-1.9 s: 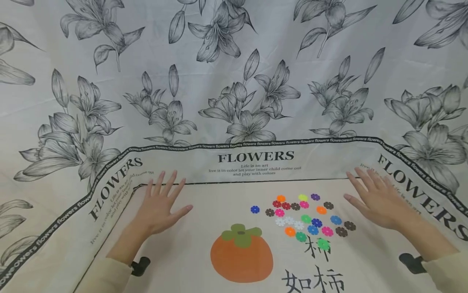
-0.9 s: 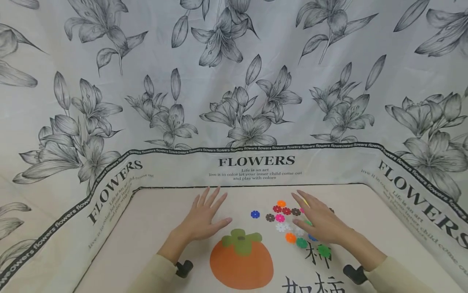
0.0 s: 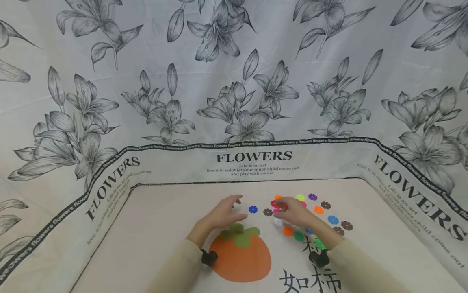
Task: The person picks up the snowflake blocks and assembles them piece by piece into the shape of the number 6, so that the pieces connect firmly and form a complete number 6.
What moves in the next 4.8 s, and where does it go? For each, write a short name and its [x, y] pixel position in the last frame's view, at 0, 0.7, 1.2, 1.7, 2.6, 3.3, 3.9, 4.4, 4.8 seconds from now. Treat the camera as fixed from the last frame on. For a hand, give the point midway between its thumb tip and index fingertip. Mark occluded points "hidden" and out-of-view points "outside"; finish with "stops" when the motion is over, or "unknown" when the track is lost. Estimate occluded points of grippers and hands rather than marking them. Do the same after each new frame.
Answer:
dark blue snowflake block: [253, 209] [253, 209] [253, 208] [251, 211] [248, 215] [245, 223] [244, 228] [239, 226] [239, 226]
brown snowflake block: [268, 212] [267, 212] [267, 210] [266, 209] [255, 216] [251, 223] [248, 224] [244, 221] [245, 221]
left hand: [252, 205] [259, 207] [260, 208] [258, 209] [255, 211] [251, 219] [252, 224] [247, 224] [247, 224]
right hand: [281, 209] [276, 212] [275, 211] [274, 212] [263, 219] [258, 226] [257, 227] [286, 217] [293, 220]

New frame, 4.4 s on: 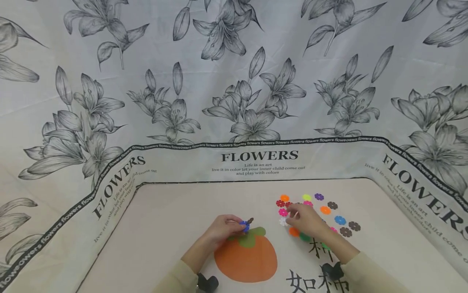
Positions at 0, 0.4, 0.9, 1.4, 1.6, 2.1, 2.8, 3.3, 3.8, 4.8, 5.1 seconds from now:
dark blue snowflake block: [245, 226] [245, 226] [245, 227] [246, 226] [245, 226] [245, 228] [245, 230] [244, 236] [244, 240] stops
brown snowflake block: [250, 221] [251, 221] [251, 223] [252, 222] [251, 221] [251, 225] [251, 224] [248, 229] [246, 232] stops
white snowflake block: hidden [293, 220] [293, 220] [270, 218] [264, 220] [258, 222] [256, 220] [252, 223] [249, 224] stops
right hand: [292, 217] [299, 220] [297, 217] [277, 216] [271, 217] [265, 221] [264, 219] [260, 219] [270, 216] [288, 222] [288, 222]

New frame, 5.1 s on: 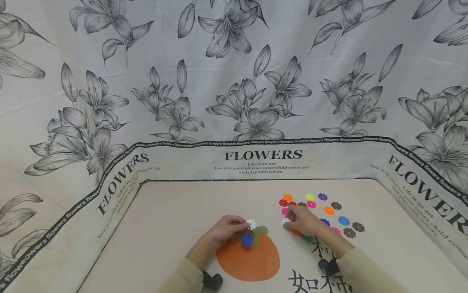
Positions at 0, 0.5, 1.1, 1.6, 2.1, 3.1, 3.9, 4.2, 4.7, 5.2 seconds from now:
dark blue snowflake block: [248, 240] [248, 241] [246, 240] [243, 239] [236, 237] [235, 235] [244, 241] stops
white snowflake block: [285, 221] [278, 216] [263, 222] [258, 223] stops
orange snowflake block: [296, 233] [296, 233] [296, 233] [296, 233] [296, 233] [296, 233] [296, 233] [298, 230] [285, 219] [267, 218]
right hand: [291, 222] [283, 219] [271, 223] [266, 226] [263, 229] [260, 227] [298, 227] [303, 230] [291, 219] [275, 216]

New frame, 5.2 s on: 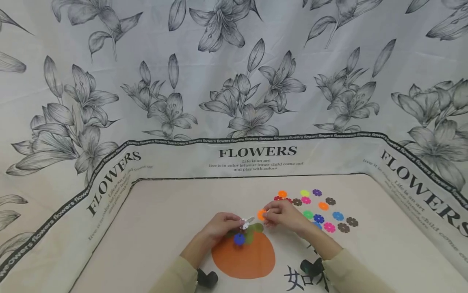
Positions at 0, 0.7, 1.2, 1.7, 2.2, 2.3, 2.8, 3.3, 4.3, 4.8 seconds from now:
dark blue snowflake block: [240, 239] [237, 237] [233, 236] [246, 242] [250, 250] [249, 250] [247, 252] stops
brown snowflake block: [242, 232] [241, 231] [237, 230] [246, 234] [247, 241] stops
white snowflake block: [244, 224] [244, 223] [242, 223] [246, 225] [245, 233] stops
white snowflake block: [250, 220] [249, 219] [247, 219] [250, 219] [247, 226] stops
orange snowflake block: [262, 215] [256, 215] [253, 216] [255, 214] [251, 218] stops
dark green snowflake block: [304, 234] [304, 234] [304, 234] [304, 234] [304, 234] [304, 234] [304, 234] [305, 234] [273, 221] [259, 218]
right hand: [270, 213] [264, 214] [260, 214] [263, 211] [259, 215] [258, 216] [286, 207] [311, 230] [283, 222] [269, 221]

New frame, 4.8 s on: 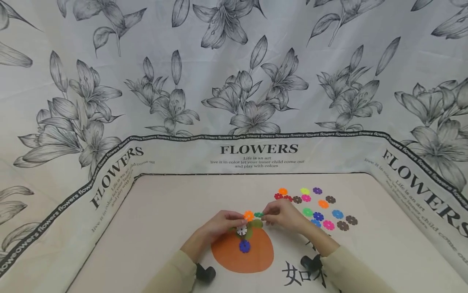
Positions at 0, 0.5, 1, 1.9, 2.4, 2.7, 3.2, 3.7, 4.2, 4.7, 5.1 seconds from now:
dark blue snowflake block: [245, 247] [245, 247] [240, 246] [251, 255] [253, 253] [254, 252] [254, 253] [252, 252] [251, 252] stops
white snowflake block: [302, 219] [302, 219] [302, 219] [302, 219] [302, 219] [301, 218] [297, 217] [274, 213] [263, 213] [261, 213] [258, 215]
right hand: [269, 218] [267, 218] [264, 220] [268, 219] [310, 210] [307, 218] [303, 216] [279, 212] [270, 211] [268, 212] [266, 214]

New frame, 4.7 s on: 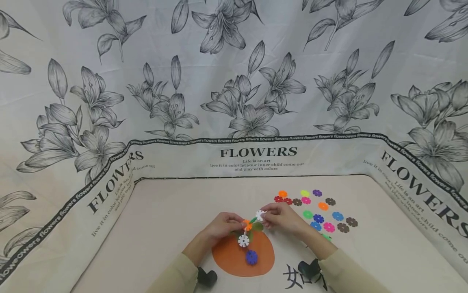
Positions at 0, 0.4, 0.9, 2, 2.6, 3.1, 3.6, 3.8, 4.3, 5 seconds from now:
white snowflake block: [244, 241] [242, 241] [245, 243] [244, 250] stops
white snowflake block: [245, 233] [244, 233] [246, 235] [242, 242] stops
orange snowflake block: [247, 225] [247, 226] [247, 227] [240, 234] stops
dark green snowflake block: [254, 221] [252, 222] [253, 222] [244, 227] stops
white snowflake block: [260, 216] [258, 218] [257, 217] [248, 220] stops
pink snowflake block: [281, 208] [281, 208] [281, 208] [281, 208] [281, 209] [277, 212] [259, 219] stops
right hand: [267, 214] [265, 217] [265, 215] [285, 207] [288, 208] [283, 216] [267, 222] [265, 222] [264, 223] [274, 218]

